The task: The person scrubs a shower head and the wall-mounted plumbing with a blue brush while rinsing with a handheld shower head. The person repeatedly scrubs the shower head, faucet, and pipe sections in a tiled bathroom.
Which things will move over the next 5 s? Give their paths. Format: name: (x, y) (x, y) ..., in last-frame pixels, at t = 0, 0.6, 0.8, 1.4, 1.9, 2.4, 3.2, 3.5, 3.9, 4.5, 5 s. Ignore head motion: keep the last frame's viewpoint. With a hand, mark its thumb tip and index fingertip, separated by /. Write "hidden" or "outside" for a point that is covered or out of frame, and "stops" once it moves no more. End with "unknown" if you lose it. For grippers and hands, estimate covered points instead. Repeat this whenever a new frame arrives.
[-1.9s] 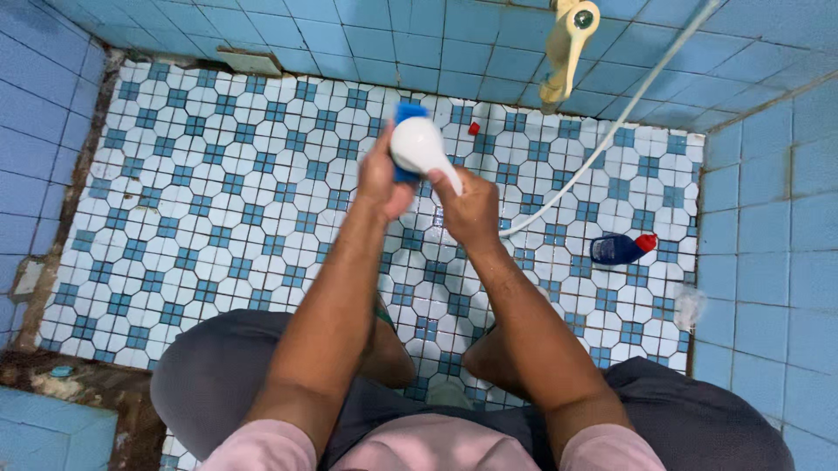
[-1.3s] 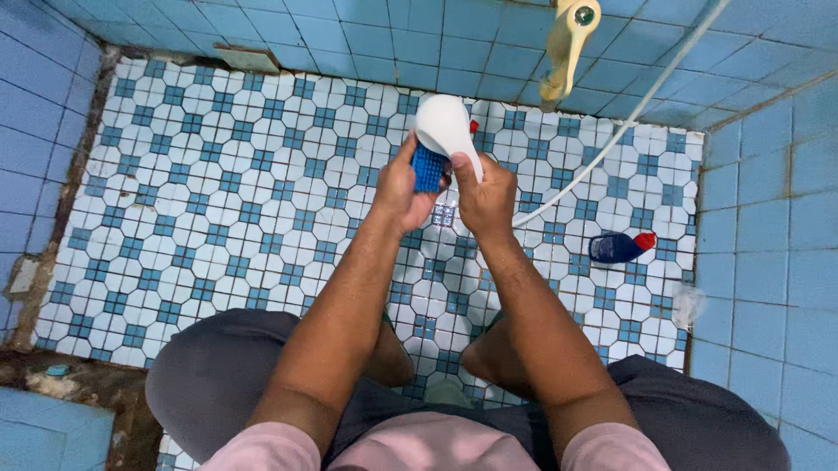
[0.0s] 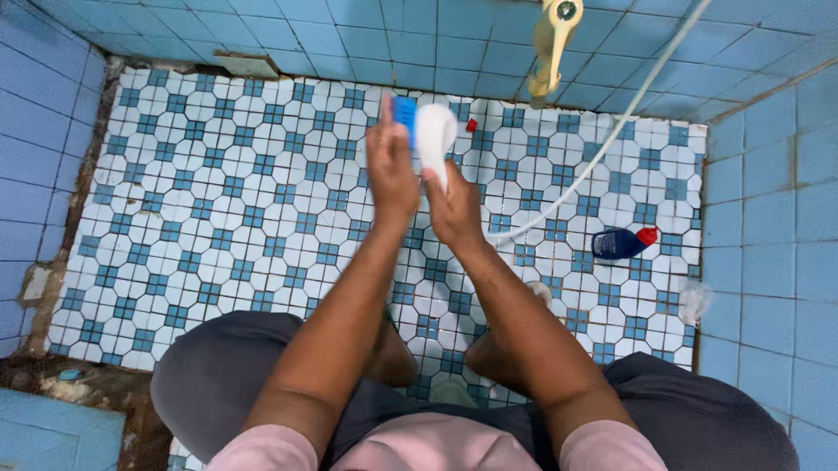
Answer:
white handheld shower head: (433, 143) (449, 126) (451, 123) (432, 132) (376, 127) (321, 126) (331, 122) (319, 122) (381, 111) (392, 115) (401, 110)
blue scrub brush: (405, 123) (422, 143) (426, 130) (412, 146) (418, 173) (413, 201) (419, 192) (422, 213) (425, 164) (421, 179) (433, 129)
left hand: (400, 131)/(388, 101) (414, 150)/(423, 134) (420, 152)/(438, 141) (427, 147)/(441, 150) (382, 122)/(401, 141) (297, 108)/(336, 124) (311, 114)/(354, 126) (292, 107)/(336, 118) (354, 108)/(421, 100) (365, 111)/(428, 97) (370, 102)/(444, 98)
right hand: (427, 173)/(428, 174) (460, 152)/(440, 143) (455, 155)/(445, 134) (440, 173)/(451, 134) (424, 189)/(427, 155) (416, 217)/(427, 183) (417, 207)/(432, 168) (416, 220)/(433, 178) (417, 189)/(428, 139) (412, 200)/(409, 150) (430, 148)/(442, 89)

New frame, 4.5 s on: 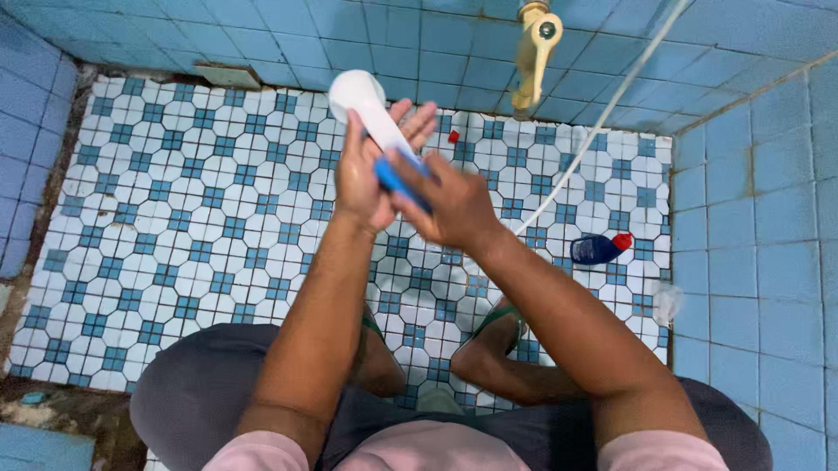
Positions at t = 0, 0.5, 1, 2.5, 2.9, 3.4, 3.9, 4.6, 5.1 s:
white handheld shower head: (373, 119) (382, 114) (393, 126) (379, 123) (390, 130) (386, 135) (385, 135) (393, 149) (416, 172)
blue scrub brush: (402, 181) (412, 130) (407, 164) (397, 171) (387, 174) (407, 165) (392, 183) (433, 135) (421, 127)
left hand: (346, 115)/(409, 101) (351, 105)/(424, 103) (354, 105)/(404, 109) (339, 94)/(400, 95) (347, 107)/(402, 108) (343, 107)/(402, 116) (346, 106)/(397, 113) (364, 111)/(413, 129) (372, 129)/(425, 141)
right hand: (394, 201)/(390, 152) (410, 149)/(420, 91) (406, 180)/(393, 130) (398, 178)/(409, 119) (388, 179)/(385, 121) (401, 182)/(421, 126) (382, 203)/(375, 163) (422, 154)/(431, 92) (415, 141)/(412, 103)

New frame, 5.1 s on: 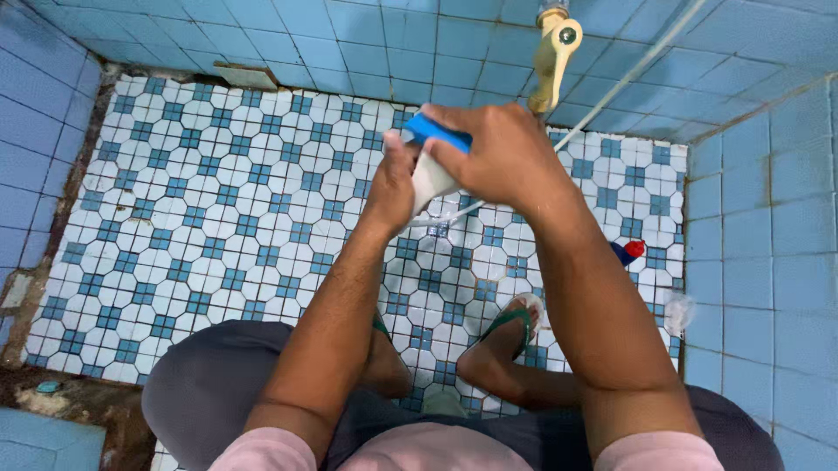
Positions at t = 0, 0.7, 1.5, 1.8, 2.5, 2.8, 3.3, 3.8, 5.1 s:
white handheld shower head: (429, 178) (406, 122) (451, 127) (432, 150) (437, 115) (407, 116) (445, 106) (388, 129) (381, 110)
blue scrub brush: (437, 133) (382, 152) (424, 141) (398, 138) (422, 151) (432, 155) (398, 142) (385, 156) (438, 137)
left hand: (387, 134)/(438, 147) (396, 132)/(378, 78) (415, 130)/(415, 101) (366, 115)/(380, 89) (429, 146)/(461, 153) (370, 137)/(445, 130) (328, 121)/(412, 112) (355, 122)/(386, 106) (402, 133)/(417, 122)
right hand: (431, 147)/(429, 109) (396, 199)/(393, 157) (467, 168)/(434, 182) (444, 184)/(432, 214) (454, 135)/(466, 121) (429, 171)/(459, 122) (471, 177)/(460, 174) (413, 177)/(424, 187) (425, 155)/(416, 145)

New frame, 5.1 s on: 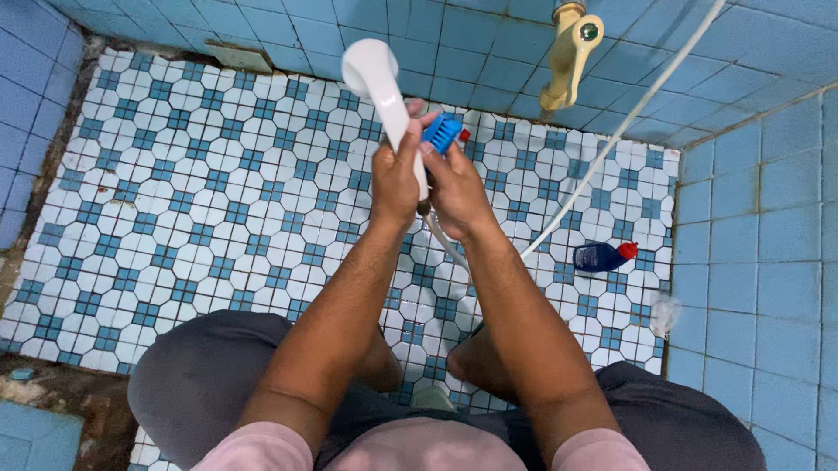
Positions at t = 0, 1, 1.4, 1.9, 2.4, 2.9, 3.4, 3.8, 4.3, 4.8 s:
white handheld shower head: (386, 102) (329, 105) (338, 104) (350, 94) (355, 95) (364, 93) (363, 87) (392, 87) (405, 94) (419, 78)
blue scrub brush: (441, 133) (410, 178) (410, 162) (428, 209) (436, 193) (437, 197) (428, 208) (415, 208) (421, 183) (482, 192)
left hand: (407, 126)/(422, 116) (313, 117)/(362, 138) (325, 118)/(374, 142) (334, 95)/(375, 100) (330, 97)/(373, 111) (343, 95)/(383, 111) (403, 96)/(392, 95) (396, 133)/(388, 84) (390, 120)/(409, 108) (409, 93)/(424, 113)
right hand: (428, 150)/(419, 140) (401, 192)/(411, 152) (407, 164)/(413, 128) (401, 207)/(425, 187) (405, 214)/(410, 199) (406, 217)/(407, 203) (394, 215)/(415, 202) (382, 224)/(399, 216) (432, 165)/(415, 149) (478, 205)/(485, 172)

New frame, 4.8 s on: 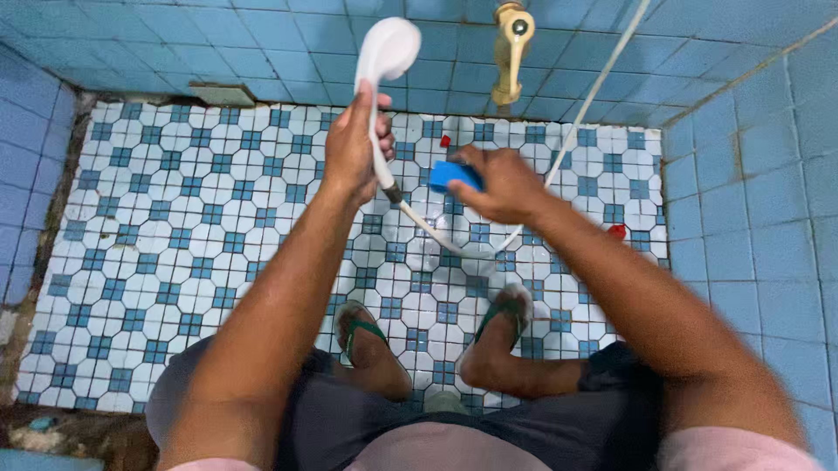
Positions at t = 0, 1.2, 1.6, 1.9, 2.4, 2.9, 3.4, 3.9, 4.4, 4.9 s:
white handheld shower head: (376, 75) (468, 59) (470, 60) (440, 23) (436, 18) outside outside (440, 11) (438, 14) (432, 16)
blue scrub brush: (454, 177) (541, 1) outside outside outside outside outside outside outside outside
left hand: (368, 88)/(387, 108) (478, 63)/(502, 70) (479, 66)/(494, 69) (443, 44)/(443, 59) (431, 38)/(424, 37) outside/(444, 3) (425, 15)/outside (421, 19)/outside (421, 23)/(432, 4) (414, 23)/(426, 1)
right hand: (452, 188)/(455, 158) (543, 20)/outside outside (541, 8)/outside outside (506, 4)/outside outside outside outside outside

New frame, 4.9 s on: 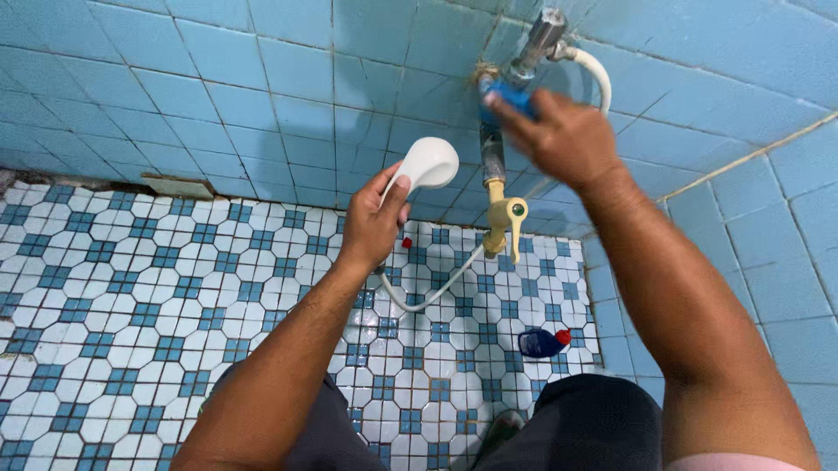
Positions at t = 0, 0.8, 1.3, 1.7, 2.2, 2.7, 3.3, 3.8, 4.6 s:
blue scrub brush: (508, 102) (538, 46) (522, 86) (542, 59) (495, 95) (556, 67) (549, 57) (559, 53) (551, 2)
right hand: (508, 125)/(489, 90) (521, 92)/(506, 55) (527, 98)/(510, 65) (521, 96)/(563, 39) (479, 123)/(493, 59) (525, 90)/(595, 35) (545, 71)/(591, 27) (542, 63)/(593, 10) (542, 17)/outside

